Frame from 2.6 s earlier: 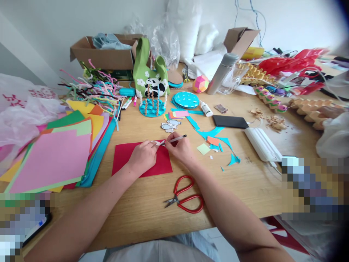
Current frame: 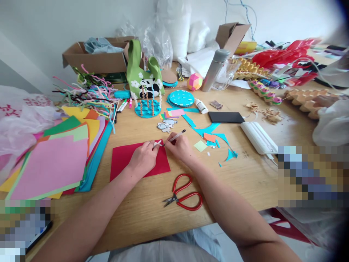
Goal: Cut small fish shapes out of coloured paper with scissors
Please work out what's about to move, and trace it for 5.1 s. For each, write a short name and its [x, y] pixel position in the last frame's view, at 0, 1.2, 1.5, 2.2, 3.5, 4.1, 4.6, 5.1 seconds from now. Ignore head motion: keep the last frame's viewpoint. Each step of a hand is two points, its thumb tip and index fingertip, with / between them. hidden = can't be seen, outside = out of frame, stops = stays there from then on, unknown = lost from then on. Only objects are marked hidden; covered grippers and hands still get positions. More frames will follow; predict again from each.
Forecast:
pen: [175, 137] [176, 137] [176, 136] [177, 143] [168, 150] [169, 150] [171, 149] [171, 148]
left hand: [154, 152]/[158, 145] [154, 152]/[159, 146] [153, 152]/[158, 145] [148, 149]/[155, 136] [138, 150]/[137, 136] [144, 147]/[143, 135] [147, 145]/[143, 135] [151, 145]/[147, 142]
right hand: [167, 143]/[168, 145] [169, 142]/[170, 145] [171, 137]/[171, 139] [169, 138]/[165, 136] [165, 147]/[158, 146] [166, 146]/[159, 144] [167, 144]/[161, 142] [168, 144]/[161, 142]

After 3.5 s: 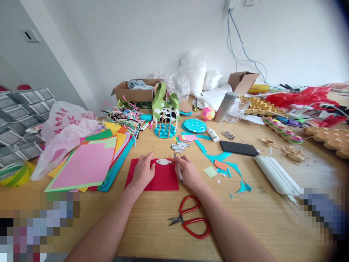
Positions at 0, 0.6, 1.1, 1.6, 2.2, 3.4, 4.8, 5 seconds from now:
pen: [179, 169] [180, 168] [182, 168] [183, 167] [183, 167] [194, 162] [199, 156] [197, 157]
white paper fish template: [163, 162] [163, 162] [165, 161] [167, 161] [166, 161] [164, 148] [176, 146] [176, 147]
left hand: [152, 164]/[154, 152] [158, 162]/[159, 152] [160, 162]/[158, 152] [164, 162]/[161, 159] [163, 163]/[160, 158] [161, 150]/[156, 149] [176, 146]/[174, 144] [175, 146]/[174, 144]
right hand: [176, 165]/[170, 163] [177, 164]/[172, 161] [179, 163]/[173, 160] [179, 163]/[174, 160] [179, 162]/[174, 160] [190, 155]/[185, 152] [195, 152]/[192, 150] [194, 153]/[189, 151]

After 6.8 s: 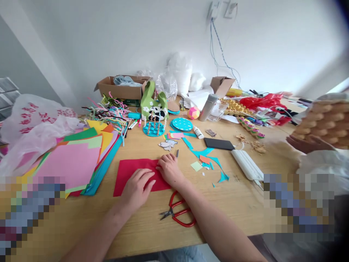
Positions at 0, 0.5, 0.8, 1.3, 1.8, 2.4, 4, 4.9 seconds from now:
red paper sheet: [143, 173] [148, 148] [138, 154] [147, 165] [148, 163] [151, 163] [117, 144] [123, 146]
red-handled scissors: [178, 210] [178, 210] [178, 210] [178, 210] [178, 210] [178, 210] [154, 181] [153, 179]
left hand: [153, 180]/[156, 173] [151, 171]/[148, 174] [144, 166]/[145, 159] [139, 164]/[143, 160] [142, 167]/[138, 154] [144, 172]/[148, 170] [124, 155]/[127, 155] [125, 158]/[128, 154]
right hand: [158, 167]/[158, 167] [169, 154]/[167, 158] [162, 159]/[161, 161] [159, 159]/[162, 164] [158, 163]/[158, 154] [163, 157]/[161, 149] [142, 183]/[152, 185] [143, 180]/[155, 184]

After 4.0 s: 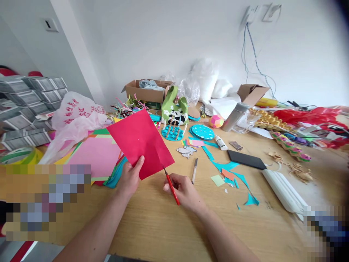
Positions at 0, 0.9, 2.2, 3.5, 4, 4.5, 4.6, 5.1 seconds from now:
red paper sheet: [141, 143] [145, 146] [152, 150] [154, 151] [156, 153] [158, 156] stops
red-handled scissors: [172, 187] [171, 185] [172, 184] [174, 181] [174, 179] stops
left hand: [146, 155]/[148, 155] [147, 158]/[148, 154] [153, 161]/[154, 158] [157, 163]/[158, 163] [158, 165]/[159, 164] [158, 168]/[160, 164] stops
right hand: [160, 187]/[169, 191] [162, 183]/[172, 191] [162, 181]/[172, 189] [163, 180]/[173, 188] [165, 176]/[172, 188] stops

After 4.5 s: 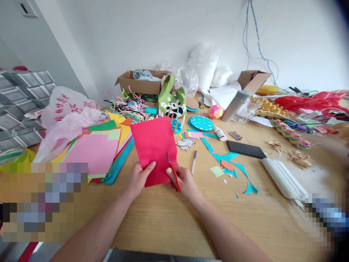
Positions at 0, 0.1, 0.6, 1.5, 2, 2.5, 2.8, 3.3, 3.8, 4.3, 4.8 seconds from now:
red paper sheet: [155, 150] [156, 150] [157, 151] [160, 157] [161, 159] [160, 159] [161, 159] [161, 159] [163, 158] stops
red-handled scissors: [174, 172] [174, 173] [175, 172] [198, 178] [197, 179] [196, 178] [196, 178] [194, 179] stops
left hand: [156, 163]/[157, 159] [156, 163]/[158, 159] [157, 163]/[158, 159] [151, 167]/[154, 161] [152, 168]/[156, 162] [152, 168]/[156, 162] [154, 169]/[156, 165] [154, 169]/[156, 167] [155, 168]/[159, 164] stops
right hand: [165, 168]/[171, 181] [165, 169]/[172, 180] [165, 168]/[173, 180] [190, 186]/[204, 184] [189, 187]/[204, 186] [189, 183]/[206, 185] [188, 186]/[205, 185] [187, 186]/[205, 184] [187, 188]/[203, 187] stops

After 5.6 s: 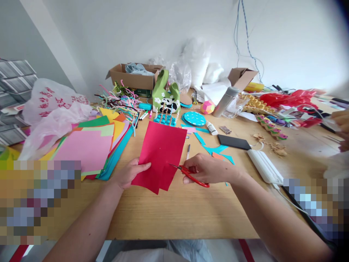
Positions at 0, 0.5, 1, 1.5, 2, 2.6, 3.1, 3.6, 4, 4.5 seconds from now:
red paper sheet: [161, 155] [160, 154] [159, 153] [160, 156] [157, 150] [156, 150] [159, 153] [160, 154] [160, 154] [156, 149]
red-handled scissors: [189, 173] [190, 172] [191, 171] [190, 170] [197, 164] [196, 170] [188, 170] stops
left hand: [153, 164]/[156, 161] [152, 163]/[156, 160] [151, 162]/[155, 159] [154, 164]/[156, 160] [151, 160]/[152, 155] [150, 159]/[152, 155] [152, 161]/[154, 158] [154, 162]/[155, 158] [153, 162]/[156, 158] [152, 159]/[153, 155]
right hand: [182, 182]/[194, 179] [183, 180]/[198, 176] [185, 179]/[198, 175] [183, 177]/[196, 174] [190, 168]/[202, 170] [188, 176]/[198, 174] [184, 171]/[193, 173] [180, 174]/[193, 174] [181, 174]/[194, 174] [184, 170]/[195, 175]

